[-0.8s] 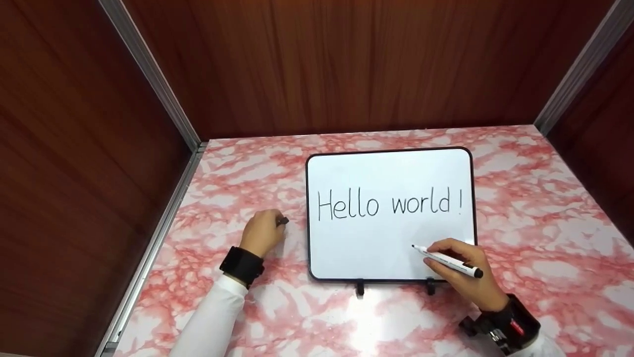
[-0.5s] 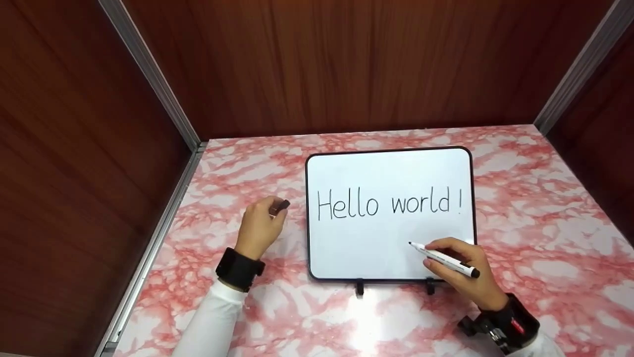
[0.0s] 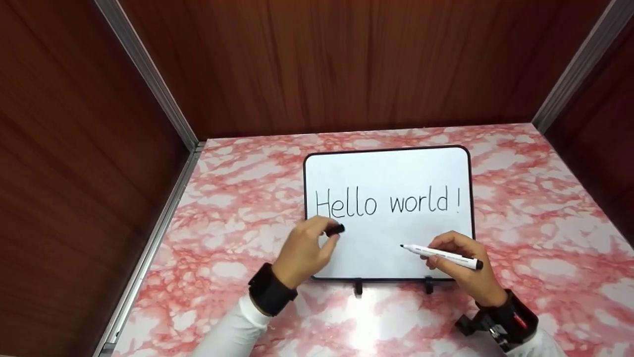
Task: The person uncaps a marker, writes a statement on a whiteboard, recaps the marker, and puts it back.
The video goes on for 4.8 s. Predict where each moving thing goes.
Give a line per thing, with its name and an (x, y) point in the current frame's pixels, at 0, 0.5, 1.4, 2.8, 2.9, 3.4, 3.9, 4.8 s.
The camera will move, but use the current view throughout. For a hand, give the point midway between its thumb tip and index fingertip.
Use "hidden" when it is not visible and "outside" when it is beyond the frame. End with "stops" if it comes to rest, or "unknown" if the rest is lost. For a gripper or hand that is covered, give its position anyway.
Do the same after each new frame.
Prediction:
white whiteboard marker: (443, 256) (431, 257) (415, 265) (404, 268) (404, 268) stops
black marker cap: (336, 229) (364, 249) (377, 263) (370, 267) (370, 267) (376, 266) (378, 266) (376, 261)
left hand: (344, 228) (371, 248) (384, 262) (378, 265) (377, 265) (382, 265) (382, 262) (379, 257)
right hand: (435, 250) (427, 253) (415, 262) (412, 266) (411, 267) (399, 269) stops

